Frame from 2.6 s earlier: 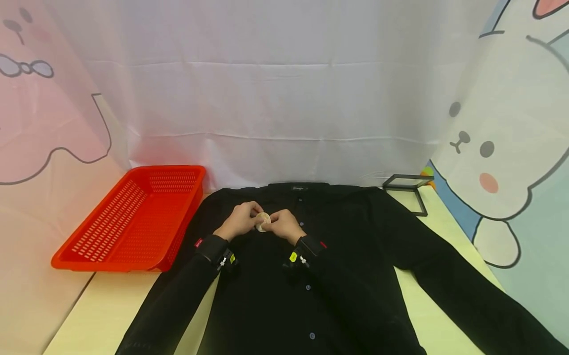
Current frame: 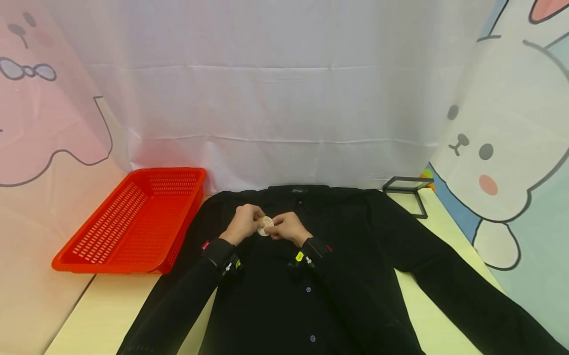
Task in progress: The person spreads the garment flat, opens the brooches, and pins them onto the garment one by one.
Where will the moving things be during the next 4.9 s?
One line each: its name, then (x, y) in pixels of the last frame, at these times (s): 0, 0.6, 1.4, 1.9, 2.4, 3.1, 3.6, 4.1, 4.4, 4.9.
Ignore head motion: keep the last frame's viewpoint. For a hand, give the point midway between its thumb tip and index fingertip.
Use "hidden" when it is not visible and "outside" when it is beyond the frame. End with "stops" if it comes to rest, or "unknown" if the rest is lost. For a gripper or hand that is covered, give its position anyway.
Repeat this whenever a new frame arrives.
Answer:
left hand: (264, 221) (262, 221) (264, 221) (262, 225) (257, 231) (262, 226) (270, 225) (268, 229) (262, 247) unknown
right hand: (265, 229) (264, 229) (265, 228) (276, 222) (299, 225) unknown

